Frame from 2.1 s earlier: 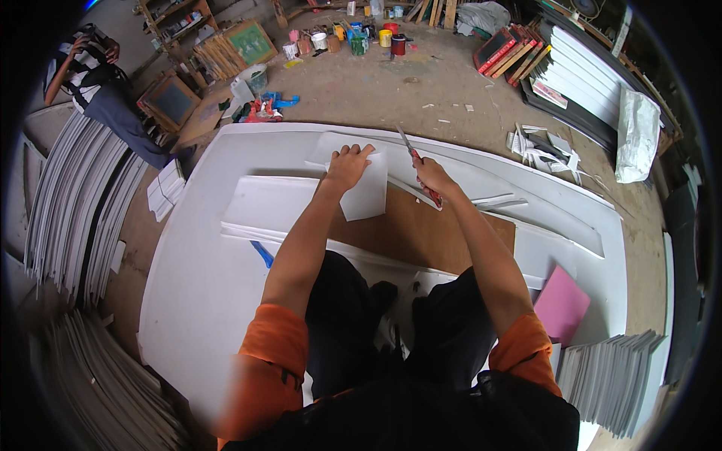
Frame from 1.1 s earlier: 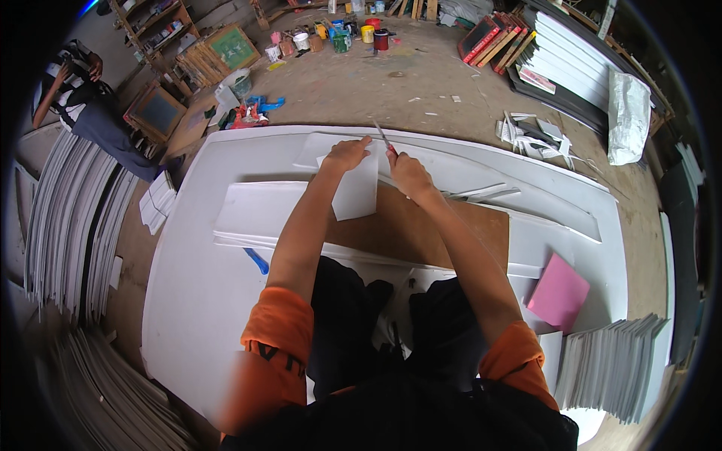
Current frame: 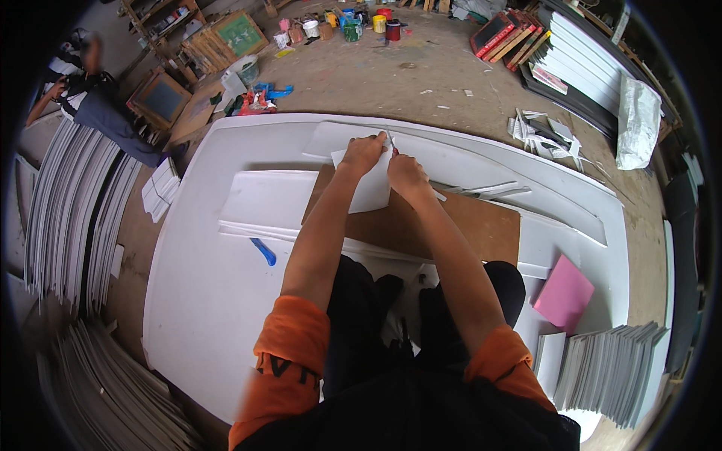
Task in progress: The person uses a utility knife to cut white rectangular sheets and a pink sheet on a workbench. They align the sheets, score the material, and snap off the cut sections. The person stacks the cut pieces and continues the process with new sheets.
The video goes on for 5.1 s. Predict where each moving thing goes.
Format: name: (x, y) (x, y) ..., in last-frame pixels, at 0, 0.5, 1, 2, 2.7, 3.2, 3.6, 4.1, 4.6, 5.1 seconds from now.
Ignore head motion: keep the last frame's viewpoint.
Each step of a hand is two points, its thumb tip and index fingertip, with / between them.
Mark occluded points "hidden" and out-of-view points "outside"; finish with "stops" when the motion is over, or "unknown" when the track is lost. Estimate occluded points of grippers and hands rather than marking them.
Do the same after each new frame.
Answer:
red utility knife: (396, 154) (401, 156) (403, 165) (401, 176) (398, 172) (400, 182) stops
left hand: (384, 148)/(379, 140) (391, 156)/(386, 143) (389, 155)/(383, 143) (400, 149)/(392, 145) (398, 154)/(391, 145) (402, 153)/(390, 146) (399, 155)/(389, 147) (403, 164)/(393, 150) stops
right hand: (394, 159)/(399, 168) (400, 161)/(406, 162) (403, 176)/(408, 175) (400, 184)/(408, 188) (395, 180)/(401, 181) (401, 190)/(407, 193) (393, 183)/(400, 188) (401, 193)/(404, 192) stops

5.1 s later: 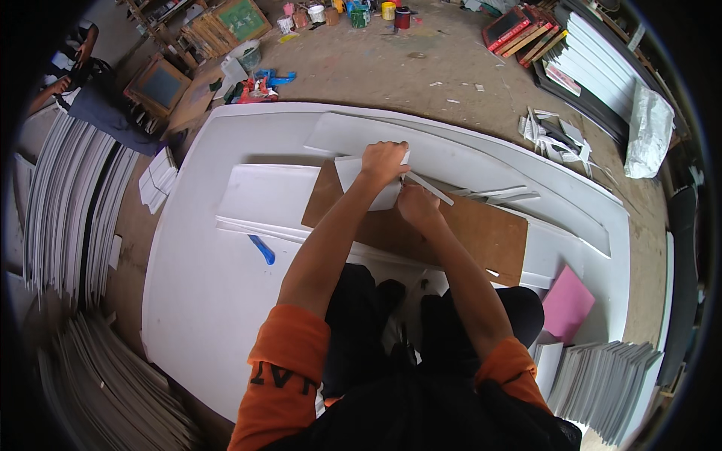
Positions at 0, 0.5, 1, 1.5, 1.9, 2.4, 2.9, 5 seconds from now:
small white rectangular sheet: (376, 187) (370, 184) (372, 182) (371, 184) (366, 179) (364, 182) (358, 180) (353, 95)
red utility knife: (404, 187) (401, 188) (399, 189) (401, 192) (397, 201) (399, 207) (392, 212) (421, 217)
left hand: (407, 169)/(400, 151) (404, 165)/(395, 154) (405, 164)/(395, 153) (406, 165)/(396, 155) (408, 164)/(398, 155) (406, 167)/(395, 158) (406, 169)/(395, 160) (234, 87)/(236, 81)
right hand: (404, 199)/(409, 199) (400, 201)/(405, 204) (399, 198)/(403, 203) (403, 207)/(403, 208) (399, 211)/(400, 210) (403, 215)/(404, 218) (393, 217)/(396, 219) (495, 90)/(466, 103)

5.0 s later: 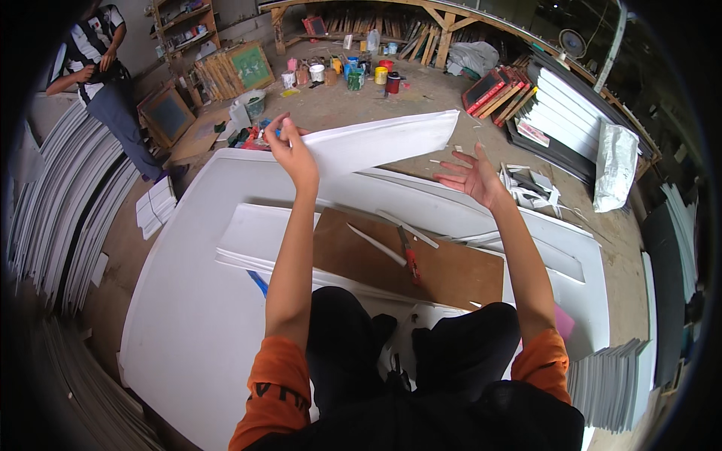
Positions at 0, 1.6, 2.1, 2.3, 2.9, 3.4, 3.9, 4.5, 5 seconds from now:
small white rectangular sheet: (378, 142) (533, 396) (538, 383) stops
long white sheet: (451, 211) (451, 211) (451, 211) (451, 211) (451, 211) (451, 211) (433, 207) (465, 172) (502, 200)
thin white offcut strip: (408, 230) (408, 230) (408, 230) (408, 230) (404, 224) (424, 224) (424, 224) (424, 224) hidden
thin white offcut strip: (377, 245) (377, 245) (377, 245) (377, 245) (377, 252) (387, 227) (383, 228) (362, 194) (392, 217)
left hand: (287, 120)/(285, 117) (536, 370)/(540, 366) (454, 229)/(453, 223) (362, 235)/(358, 227) (380, 264)/(384, 253) (393, 218)/(393, 209) (390, 222)/(389, 213) (373, 186)/(357, 166) (375, 188)/(366, 181)
right hand: (474, 143)/(451, 156) (523, 429)/(525, 436) (533, 307)/(530, 304) (479, 275)/(477, 274) (430, 253)/(424, 243) (436, 231)/(438, 220) (426, 236)/(427, 214) (507, 194)/(500, 182) (540, 217)/(541, 210)

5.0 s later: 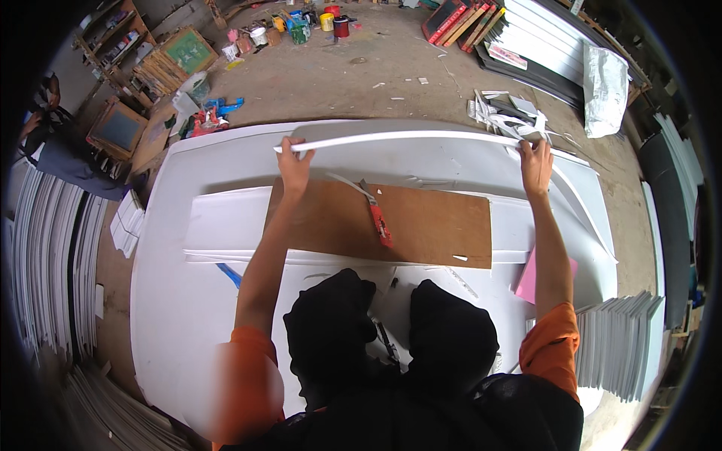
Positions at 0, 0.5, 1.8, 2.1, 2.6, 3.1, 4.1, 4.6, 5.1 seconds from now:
long white sheet: (468, 135) (483, 210) (458, 219) (457, 210) (466, 196) (478, 183) stops
pink sheet: (532, 276) (532, 276) (532, 276) (532, 276) (532, 276) (532, 276) (542, 244) (529, 244) (524, 214)
black pen: hidden hidden hidden hidden hidden hidden (566, 309) (561, 305) (552, 251)
left hand: (312, 149)/(299, 144) (393, 216)/(385, 209) (347, 212)/(341, 198) (348, 220)/(340, 205) (350, 201)/(343, 184) (459, 218)/(466, 205) (518, 249)/(512, 250) (500, 242)/(495, 242) (491, 196)/(486, 196)
right hand: (523, 149)/(523, 141) (472, 224)/(491, 231) (456, 231)/(476, 225) (470, 225)/(482, 212) (509, 249)/(510, 244) (562, 307)/(562, 304) (544, 300)/(558, 297) (545, 303)/(552, 297) (559, 261)/(565, 255)

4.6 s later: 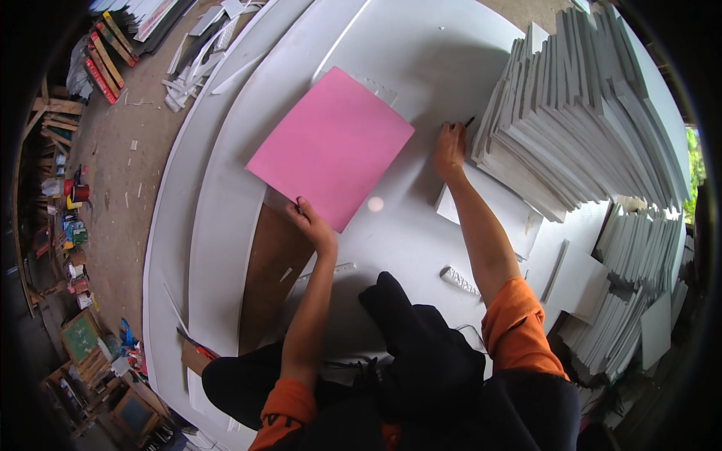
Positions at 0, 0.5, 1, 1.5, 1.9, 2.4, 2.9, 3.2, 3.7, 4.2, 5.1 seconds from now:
red utility knife: (199, 347) (199, 347) (199, 347) (199, 347) (199, 347) (199, 347) (208, 361) (193, 352) (177, 340) stops
long white sheet: (231, 163) (231, 163) (231, 163) (231, 163) (231, 163) (223, 170) (207, 236) (207, 236) (202, 262) (196, 287) (184, 318)
pink sheet: (331, 149) (262, 167) (185, 313) (247, 237) (215, 259) (198, 281) (223, 292) (222, 297) (227, 307) (224, 312) (209, 330)
black pen: (467, 123) (367, 113) (325, 126) (315, 137) (231, 173) (170, 235) (213, 257) (213, 263) (216, 272) stops
left hand: (300, 200)/(301, 198) (215, 219)/(222, 210) (179, 356)/(182, 341) (217, 280)/(228, 264) (203, 308)/(211, 291) (229, 341)/(226, 342) (223, 355)/(218, 355) (207, 346)/(193, 347) (207, 346)/(198, 346) (218, 354)/(206, 351) (213, 346)/(199, 348)
right hand: (445, 143)/(445, 128) (388, 114)/(385, 99) (307, 162)/(301, 159) (335, 135)/(340, 127) (238, 194)/(255, 186) (182, 253)/(192, 226) (221, 265)/(227, 241) (223, 272)/(224, 245) (232, 280)/(228, 254) (231, 284)/(220, 260) (229, 279)/(220, 255)

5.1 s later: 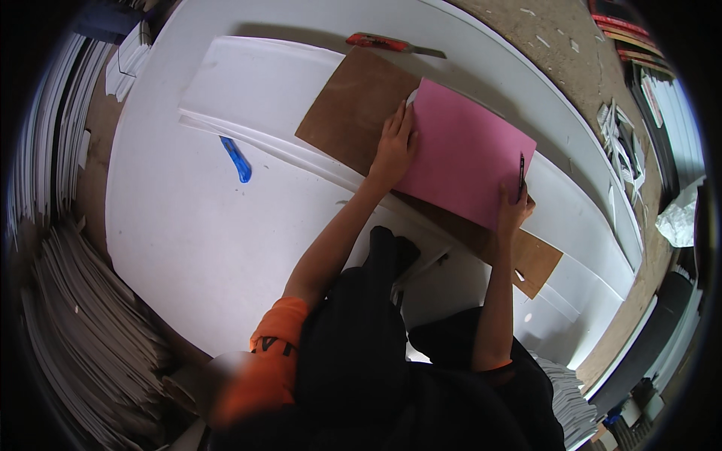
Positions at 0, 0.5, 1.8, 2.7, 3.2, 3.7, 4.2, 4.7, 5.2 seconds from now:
black pen: (520, 176) (531, 175) (388, 138) (402, 111) (400, 107) (410, 73) (473, 87) (551, 197) (535, 179)
left hand: (417, 134)/(411, 106) (390, 130)/(383, 107) (391, 177)/(383, 143) (404, 160)/(388, 128) (406, 150)/(389, 120) (407, 151)/(391, 112) (406, 150)/(393, 113) (448, 157)/(445, 115) (507, 183)/(519, 161)
right hand: (501, 184)/(524, 180) (529, 192)/(535, 187) (388, 159)/(389, 145) (401, 126)/(403, 114) (401, 122)/(401, 107) (412, 85)/(415, 77) (462, 77)/(461, 73) (554, 183)/(551, 180) (534, 169)/(534, 167)

